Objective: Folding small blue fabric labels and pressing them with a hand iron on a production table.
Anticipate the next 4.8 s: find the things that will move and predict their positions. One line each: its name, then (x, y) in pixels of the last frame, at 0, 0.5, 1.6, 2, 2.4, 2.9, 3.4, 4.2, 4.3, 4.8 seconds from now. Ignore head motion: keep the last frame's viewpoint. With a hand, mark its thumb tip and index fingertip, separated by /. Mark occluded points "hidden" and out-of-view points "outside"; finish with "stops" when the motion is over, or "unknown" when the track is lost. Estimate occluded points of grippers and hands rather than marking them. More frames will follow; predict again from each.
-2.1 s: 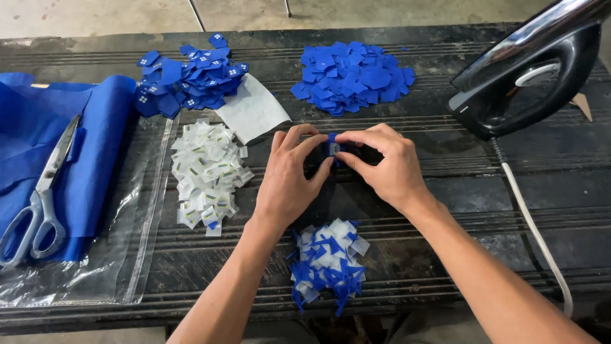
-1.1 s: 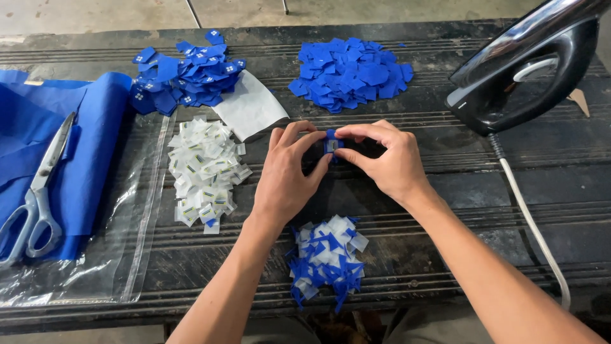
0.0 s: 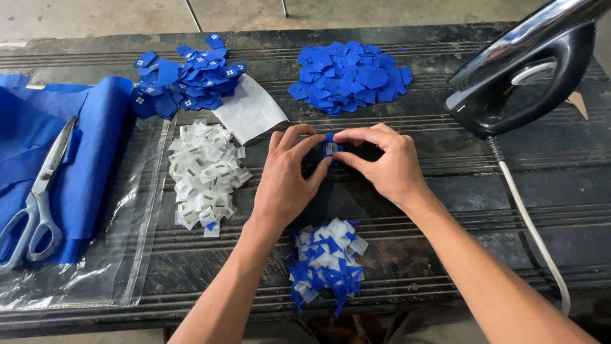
white pressing sheet: (249, 109) (249, 109) (249, 109) (249, 109) (249, 109) (252, 105) (262, 85) (347, 132) (345, 135) (342, 155)
left hand: (328, 160)/(324, 139) (329, 161)/(324, 139) (327, 162)/(324, 139) (327, 163)/(324, 140) (327, 161)/(323, 137) (267, 135)/(263, 112) (270, 112)/(280, 109) (319, 125)/(298, 104) (315, 130)/(296, 102) (313, 155)/(314, 133)
right hand: (334, 154)/(335, 136) (334, 154)/(335, 136) (335, 158)/(341, 135) (334, 158)/(340, 133) (335, 158)/(341, 133) (339, 144)/(346, 129) (359, 122)/(347, 127) (374, 119)/(372, 119) (371, 121)/(370, 120) (357, 133)/(365, 120)

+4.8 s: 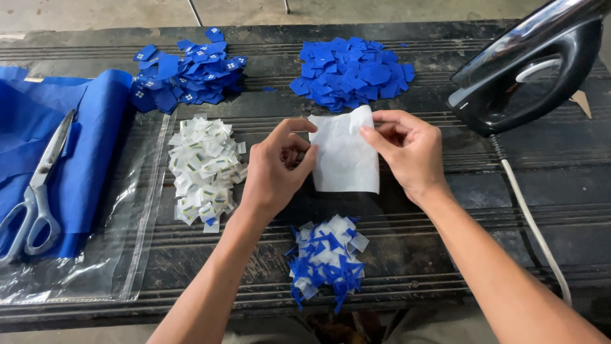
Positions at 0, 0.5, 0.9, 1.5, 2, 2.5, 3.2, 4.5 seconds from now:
black clothes iron: (530, 68) (530, 68) (530, 68) (530, 68) (530, 68) (547, 46) (459, 114) (424, 138)
left hand: (313, 151)/(316, 129) (313, 155)/(315, 135) (328, 163)/(328, 134) (330, 167)/(324, 137) (332, 165)/(325, 135) (335, 164)/(324, 133) (338, 171)/(324, 138) (335, 179)/(324, 135)
right hand: (359, 129)/(366, 116) (359, 129)/(379, 102) (339, 156)/(345, 136) (336, 158)/(344, 137) (491, 105)/(511, 126) (557, 67)/(564, 82) (427, 56)/(473, 95) (392, 111)/(435, 123)

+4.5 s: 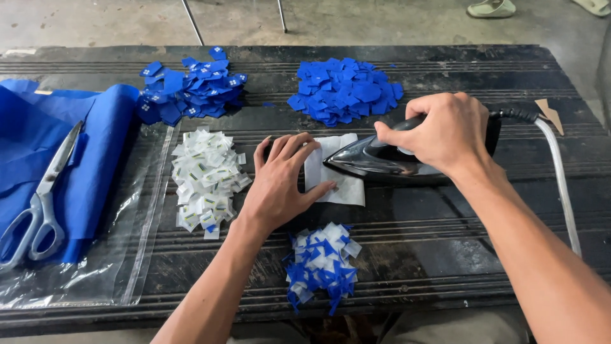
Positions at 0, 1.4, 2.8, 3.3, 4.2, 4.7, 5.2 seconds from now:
black clothes iron: (411, 151) (413, 150) (471, 86) stops
white pressing sheet: (334, 172) (336, 172) (335, 169) (334, 167) (337, 165) (336, 161) (333, 142)
left hand: (330, 189)/(320, 148) (332, 189)/(320, 148) (334, 184)/(324, 156) (336, 204)/(328, 162) (331, 182)/(326, 180) (333, 196)/(329, 188) (311, 156)/(313, 151)
right hand: (382, 126)/(420, 138) (378, 128)/(420, 138) (528, 79)/(492, 105) (386, 135)/(394, 135) (367, 148)/(364, 150) (355, 160)/(357, 157) (376, 145)/(381, 140)

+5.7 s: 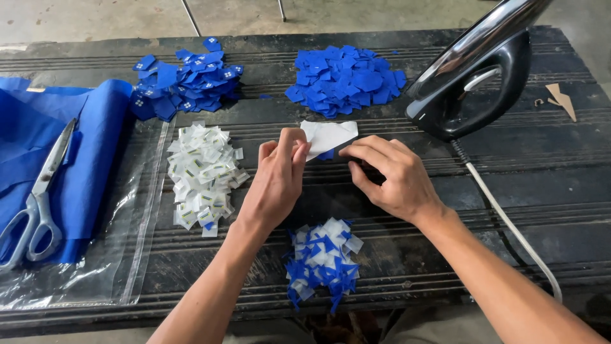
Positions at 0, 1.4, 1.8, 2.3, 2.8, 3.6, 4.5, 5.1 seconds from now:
white pressing sheet: (327, 137) (269, 139) (266, 136) (264, 136) (260, 132) (254, 139) stops
small blue fabric piece: (327, 154) (336, 154) (337, 153) (337, 153) (339, 152) (342, 148) (328, 149) (331, 151)
small translucent label film: hidden (336, 154) (337, 154) (337, 154) (339, 153) (342, 148) (343, 162) (338, 226)
left hand: (306, 150)/(308, 147) (285, 141)/(270, 148) (278, 153)/(266, 141) (278, 151)/(269, 135) (286, 147)/(276, 138) (331, 160)/(319, 125) (318, 153)/(313, 127) (321, 156)/(321, 141)
right hand: (345, 161)/(340, 152) (340, 166)/(342, 162) (342, 166)/(343, 161) (339, 161)/(339, 148) (336, 163)/(338, 152) (339, 156)/(341, 141) (344, 161)/(343, 157) (343, 229)/(334, 220)

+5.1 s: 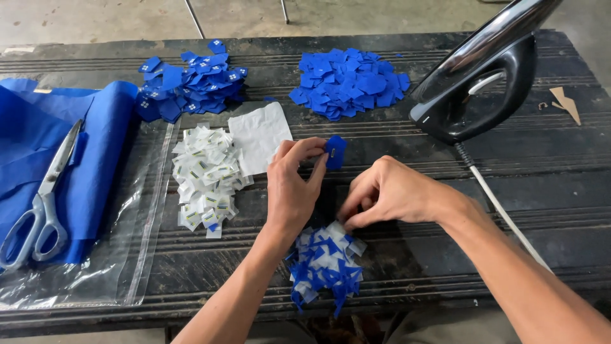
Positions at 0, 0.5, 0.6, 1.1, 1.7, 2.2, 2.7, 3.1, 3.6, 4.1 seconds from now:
small blue fabric piece: (335, 152) (331, 154) (331, 154) (261, 102) hidden hidden hidden hidden hidden hidden
small blue fabric piece: hidden hidden hidden hidden hidden hidden hidden hidden (366, 110) (340, 139)
left hand: (324, 157)/(325, 141) (321, 154)/(324, 145) (321, 155)/(324, 145) (252, 106)/(253, 101) (193, 91)/(182, 93) (304, 133)/(309, 129) (315, 139)/(317, 139) (313, 138)/(317, 138) (312, 137)/(315, 139) (305, 149)/(320, 137)
right hand: (346, 229)/(337, 221) (347, 176)/(339, 171) (343, 156)/(338, 148) (342, 147)/(339, 140) (341, 150)/(338, 146) (348, 128)/(344, 122) (345, 102)/(343, 92) (351, 100)/(350, 95) (355, 99)/(351, 100) (341, 146)/(347, 149)

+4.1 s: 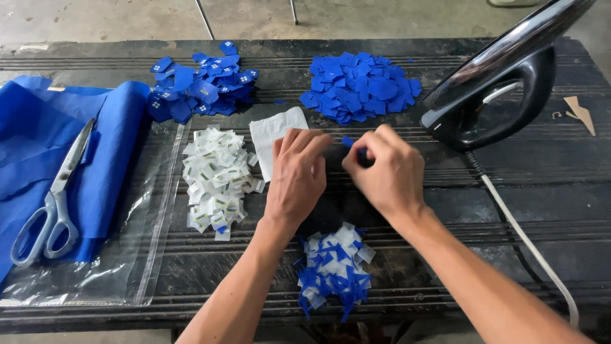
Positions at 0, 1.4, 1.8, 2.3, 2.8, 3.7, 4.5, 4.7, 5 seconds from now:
small blue fabric piece: (351, 145) (346, 155) stops
left hand: (316, 154)/(332, 143) (320, 161)/(336, 149) (319, 163)/(340, 163) (323, 163)/(342, 165) (328, 161)/(338, 155) (332, 162)/(338, 157) (269, 168)/(257, 152) (274, 169)/(270, 151) (270, 171)/(265, 152)
right hand: (352, 152)/(359, 155) (351, 164)/(353, 145) (350, 164)/(352, 146) (345, 165)/(350, 148) (350, 158)/(352, 147) (347, 161)/(351, 146) (358, 153)/(354, 146) stops

